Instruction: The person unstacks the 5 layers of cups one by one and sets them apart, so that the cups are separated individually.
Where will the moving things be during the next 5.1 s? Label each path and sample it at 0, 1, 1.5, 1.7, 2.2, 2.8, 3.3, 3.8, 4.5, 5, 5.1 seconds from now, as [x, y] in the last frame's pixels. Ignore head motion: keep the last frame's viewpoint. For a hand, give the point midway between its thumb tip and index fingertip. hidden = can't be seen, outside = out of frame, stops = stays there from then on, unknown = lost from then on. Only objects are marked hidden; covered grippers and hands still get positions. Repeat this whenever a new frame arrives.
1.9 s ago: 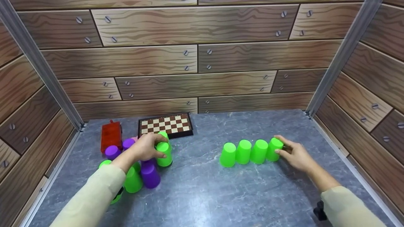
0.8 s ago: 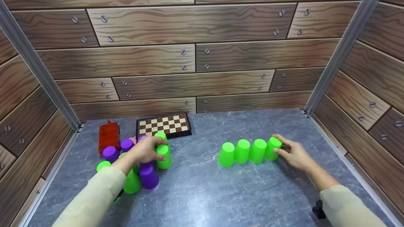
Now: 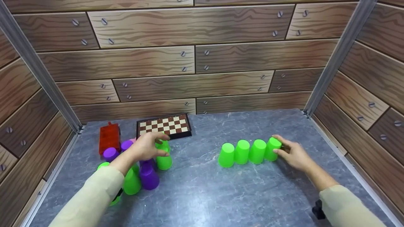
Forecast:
green plastic cup: [227, 155] [227, 155] [213, 151] [199, 151] [175, 159] [167, 168] [167, 171] stops
left hand: [177, 149] [238, 151] [222, 147] [210, 146] [186, 155] [179, 163] [178, 167] [178, 168] [213, 139] [251, 143] [251, 144]

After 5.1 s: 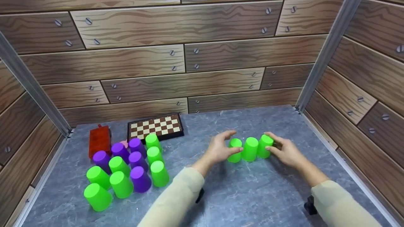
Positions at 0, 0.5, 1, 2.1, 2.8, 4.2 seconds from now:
green plastic cup: [235, 151] [235, 151] [223, 142] [174, 136] [171, 139] [168, 140]
left hand: [244, 142] [243, 146] [233, 137] [182, 134] [180, 136] [181, 127]

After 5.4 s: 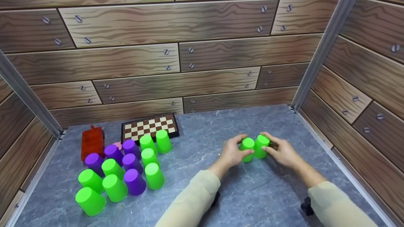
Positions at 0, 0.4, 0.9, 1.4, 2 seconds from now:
green plastic cup: [247, 149] [234, 152] [198, 158] [179, 166] [174, 165]
green plastic cup: [261, 146] [261, 146] [261, 146] [257, 149] [227, 149]
left hand: [255, 145] [242, 147] [207, 156] [189, 163] [183, 162]
right hand: [265, 142] [265, 142] [264, 142] [261, 144] [231, 144]

